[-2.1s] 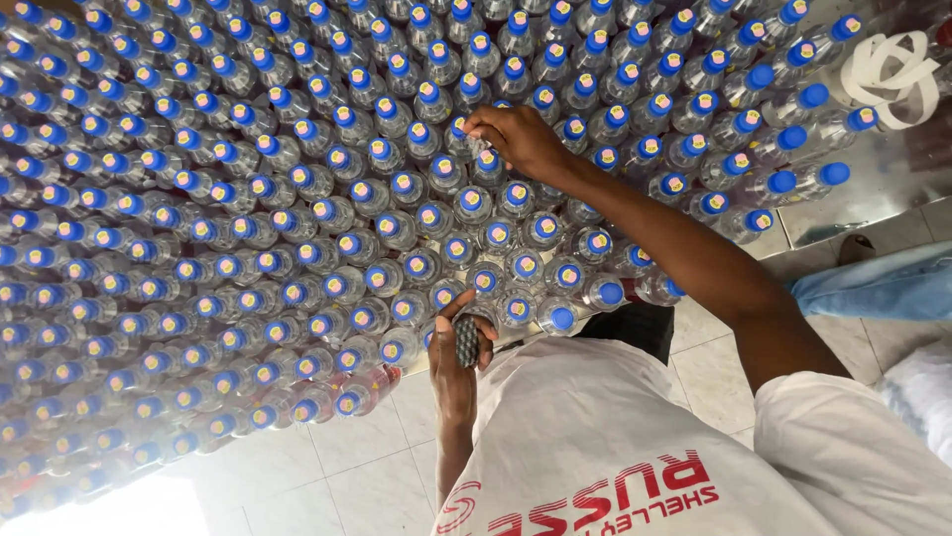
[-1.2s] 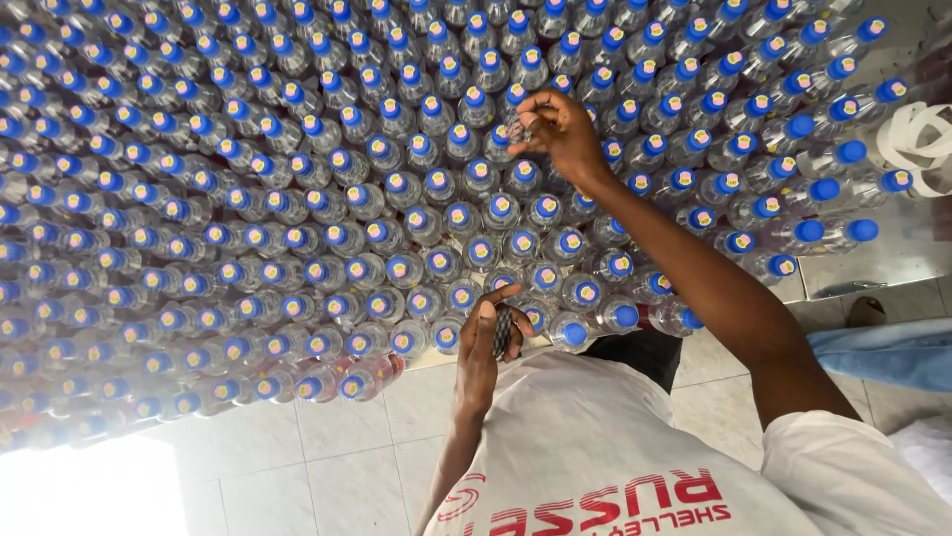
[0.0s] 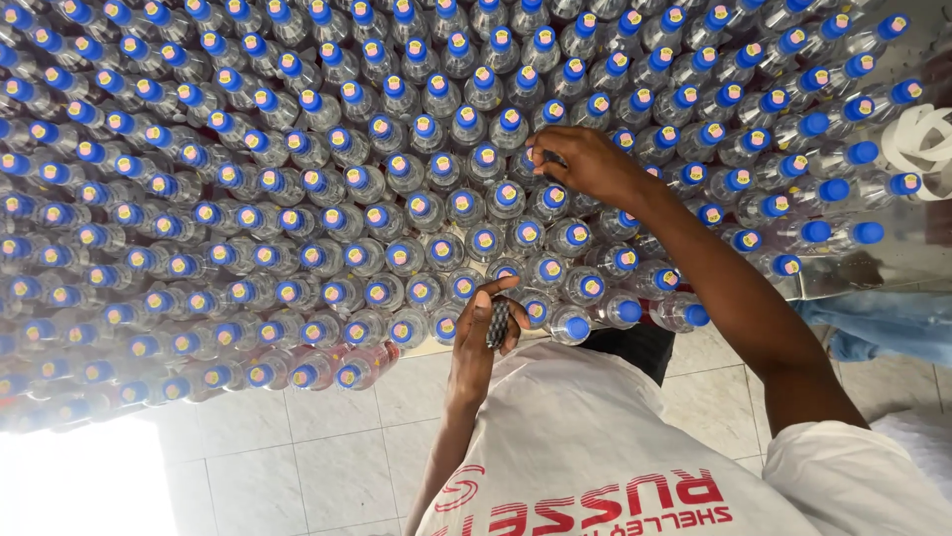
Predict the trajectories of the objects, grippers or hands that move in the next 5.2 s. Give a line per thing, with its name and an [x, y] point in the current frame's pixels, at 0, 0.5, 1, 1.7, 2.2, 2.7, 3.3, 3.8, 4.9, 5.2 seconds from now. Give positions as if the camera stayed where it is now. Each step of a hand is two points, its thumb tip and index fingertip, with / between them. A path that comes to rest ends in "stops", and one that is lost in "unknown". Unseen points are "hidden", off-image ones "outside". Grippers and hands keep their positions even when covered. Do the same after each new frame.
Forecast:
stack of patterned plastic cap seals: [498, 323] [501, 322] [497, 317] [511, 319] [457, 342] [434, 356] [446, 348] [459, 342] [487, 333] [454, 340]
clear plastic cap seal: hidden hidden hidden [508, 288] [439, 129] [407, 113] [419, 128] [420, 129] hidden hidden
clear plastic cap seal: hidden hidden hidden hidden hidden hidden hidden hidden [481, 289] [421, 118]
left hand: [478, 296]/[515, 280] [482, 292]/[520, 280] [485, 299]/[506, 265] [497, 287]/[522, 259] [432, 323]/[466, 292] [408, 341]/[442, 309] [420, 332]/[458, 308] [434, 326]/[467, 294] [473, 306]/[498, 282] [433, 324]/[460, 293]
right hand: [537, 172]/[538, 165] [541, 178]/[524, 150] [535, 181]/[519, 150] [516, 289]/[502, 267] [443, 123]/[421, 108] [406, 107]/[393, 97] [425, 136]/[428, 124] [437, 131]/[423, 126] [481, 280]/[470, 266] [419, 109]/[410, 105]

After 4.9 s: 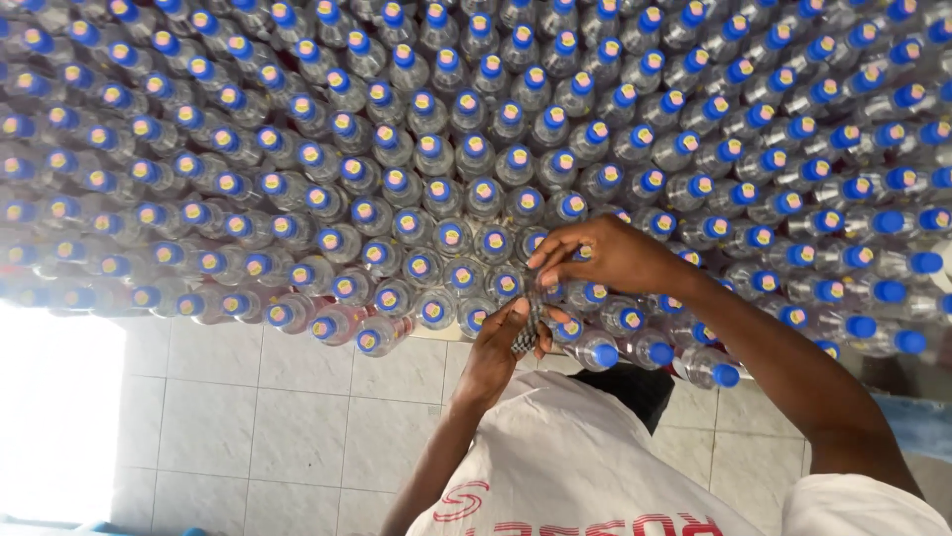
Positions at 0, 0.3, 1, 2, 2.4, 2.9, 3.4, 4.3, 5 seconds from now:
stack of patterned plastic cap seals: [525, 333] [493, 332] [478, 336] [478, 337] [480, 339] [484, 337] [488, 336] [543, 352] [587, 359]
clear plastic cap seal: [534, 289] [523, 103] [541, 53] [532, 75] [532, 77] [533, 80] [531, 77] hidden hidden
left hand: [520, 303]/[547, 286] [479, 310]/[508, 286] [464, 312]/[495, 290] [463, 314]/[496, 292] [468, 315]/[500, 294] [472, 312]/[504, 294] [477, 312]/[509, 294] [546, 323]/[573, 322] [600, 333]/[622, 340]
right hand: [543, 280]/[533, 263] [526, 93]/[518, 86] [537, 47]/[528, 35] [531, 69]/[535, 65] [529, 68]/[531, 65] [527, 76]/[533, 76] [536, 96]/[517, 50] [639, 434]/[644, 444] [618, 374]/[650, 362]

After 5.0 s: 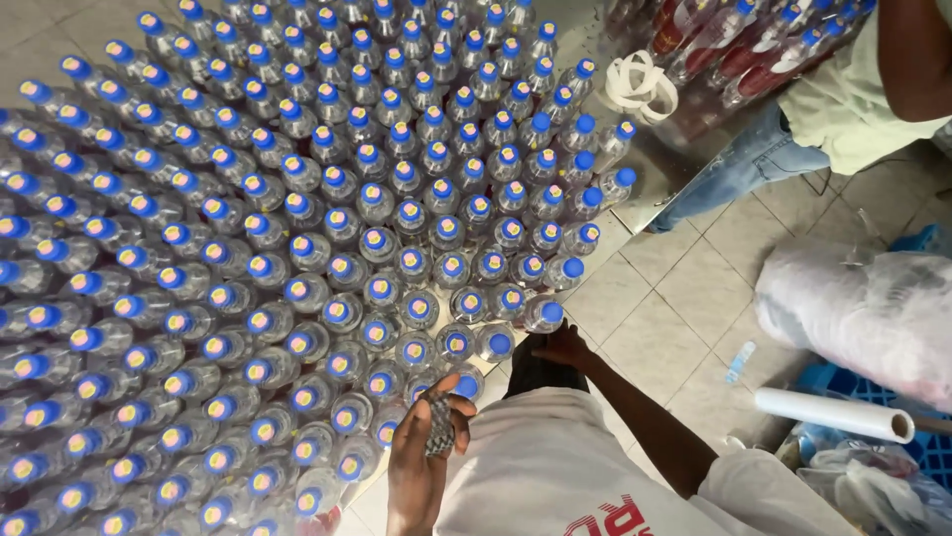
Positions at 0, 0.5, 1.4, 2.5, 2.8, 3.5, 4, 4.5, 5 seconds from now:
stack of patterned plastic cap seals: [439, 426] [438, 424] [435, 421] [376, 481] [375, 486] [376, 483] [377, 475] [373, 469] [411, 439]
clear plastic cap seal: hidden hidden [425, 380] [225, 209] [238, 216] [245, 222] [252, 223] hidden hidden
left hand: [423, 402]/[456, 378] [419, 400]/[454, 376] [423, 387]/[435, 351] [348, 470]/[363, 424] [343, 477]/[363, 430] [344, 473]/[364, 427] [347, 464]/[368, 420] [339, 465]/[358, 410] [385, 427]/[394, 384]
right hand: [530, 354]/[544, 321] [532, 346]/[542, 336] [432, 387]/[413, 360] [213, 206]/[203, 203] [231, 207]/[217, 204] [246, 218]/[232, 212] [275, 231]/[235, 228] unknown

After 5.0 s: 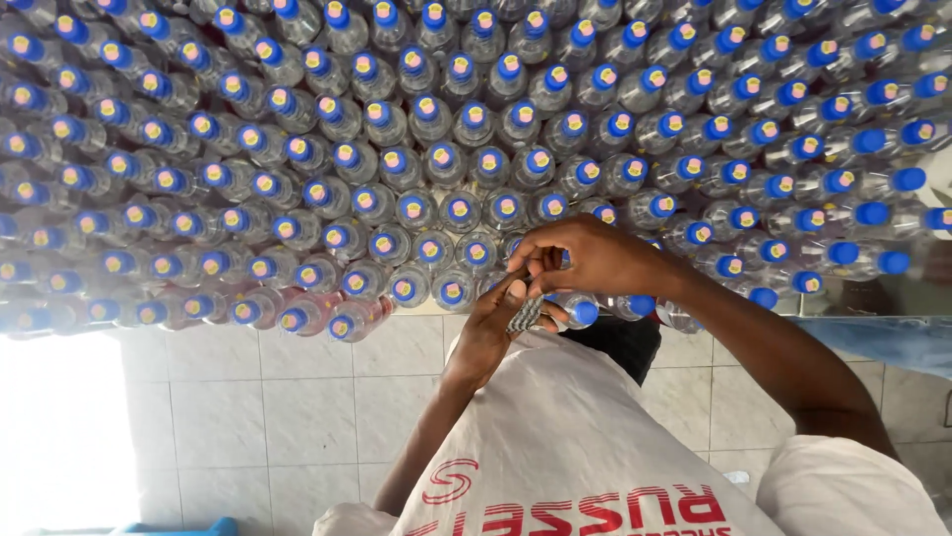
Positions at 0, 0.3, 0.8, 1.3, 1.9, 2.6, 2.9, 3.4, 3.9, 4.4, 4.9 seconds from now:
stack of patterned plastic cap seals: [525, 313] [528, 316] [501, 318] [489, 314] [488, 315] [499, 306] [516, 305] [514, 298] [468, 316] stops
clear plastic cap seal: [525, 281] [532, 277] [589, 16] [590, 12] [584, 32] [581, 32] hidden hidden hidden hidden hidden
clear plastic cap seal: hidden hidden hidden hidden hidden hidden hidden [528, 225] [494, 43] [505, 48] [504, 62]
left hand: [518, 286]/[540, 259] [525, 284]/[552, 260] [489, 294]/[516, 263] [476, 289]/[505, 262] [477, 288]/[507, 264] [488, 284]/[521, 255] [507, 277]/[536, 254] [503, 273]/[530, 246] [450, 293]/[483, 262] [460, 289]/[493, 263] [456, 288]/[489, 260]
right hand: [527, 294]/[516, 267] [540, 277]/[531, 257] [597, 9]/outside [588, 1]/outside [581, 39]/[582, 15] [580, 65]/[562, 24] [524, 285]/[514, 251] [526, 218]/[522, 207] [489, 34]/[479, 17] [504, 40]/[493, 20] [500, 56]/[502, 43]

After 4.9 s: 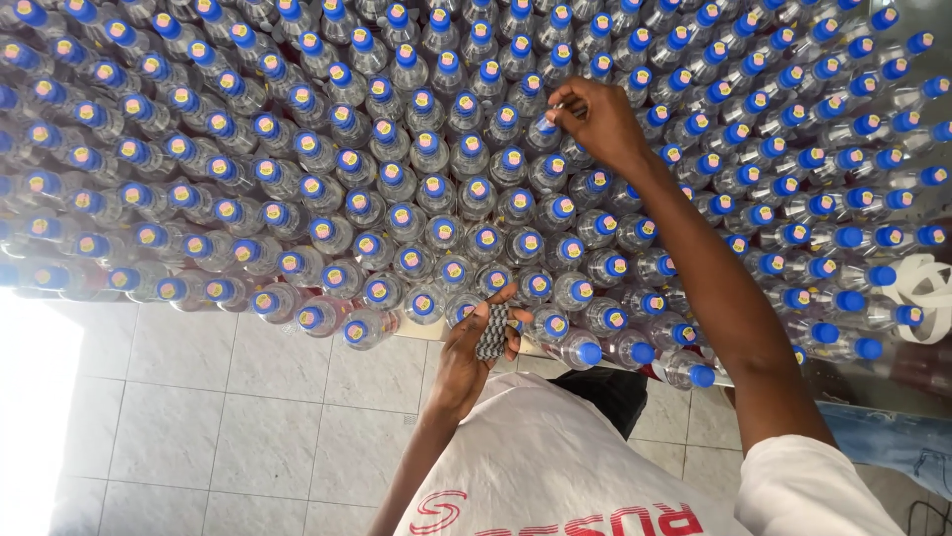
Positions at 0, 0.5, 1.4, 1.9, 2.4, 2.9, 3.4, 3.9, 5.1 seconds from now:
stack of patterned plastic cap seals: [492, 332] [505, 324] [518, 295] [529, 285] [541, 274] [554, 262] [563, 264] [546, 244] [571, 243]
clear plastic cap seal: hidden hidden hidden hidden hidden hidden [573, 238] [615, 49] [601, 43]
left hand: [484, 306]/[513, 288] [496, 298]/[526, 281] [521, 262]/[548, 260] unknown
right hand: [546, 115]/[550, 105] [552, 133]/[538, 108] [542, 106]/[534, 129] [518, 143]/[514, 133] [519, 137]/[512, 129] [575, 247]/[571, 207] [582, 238]/[577, 209] [619, 41]/[616, 24] [604, 41]/[610, 27]

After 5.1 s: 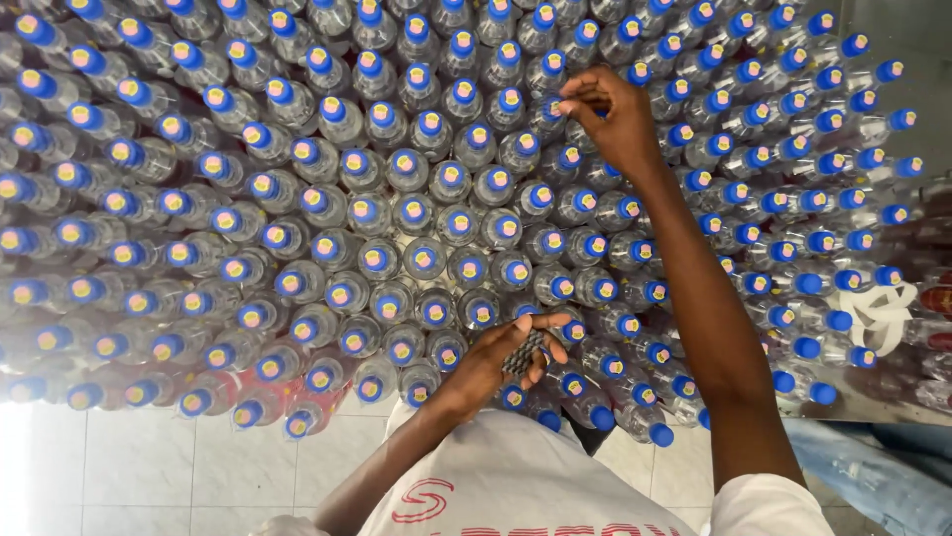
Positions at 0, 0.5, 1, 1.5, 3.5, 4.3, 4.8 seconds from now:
stack of patterned plastic cap seals: [524, 353] [523, 351] [509, 330] [527, 342] hidden hidden hidden
left hand: [526, 316]/[567, 319] [528, 317]/[565, 317] [493, 292]/[534, 279] [526, 295]/[565, 297] unknown
right hand: [558, 107]/[564, 91] [555, 125]/[560, 116] [527, 311]/[527, 278] [539, 316]/[535, 287] [496, 98]/[489, 91] [575, 348]/[564, 330] [581, 372]/[573, 335]

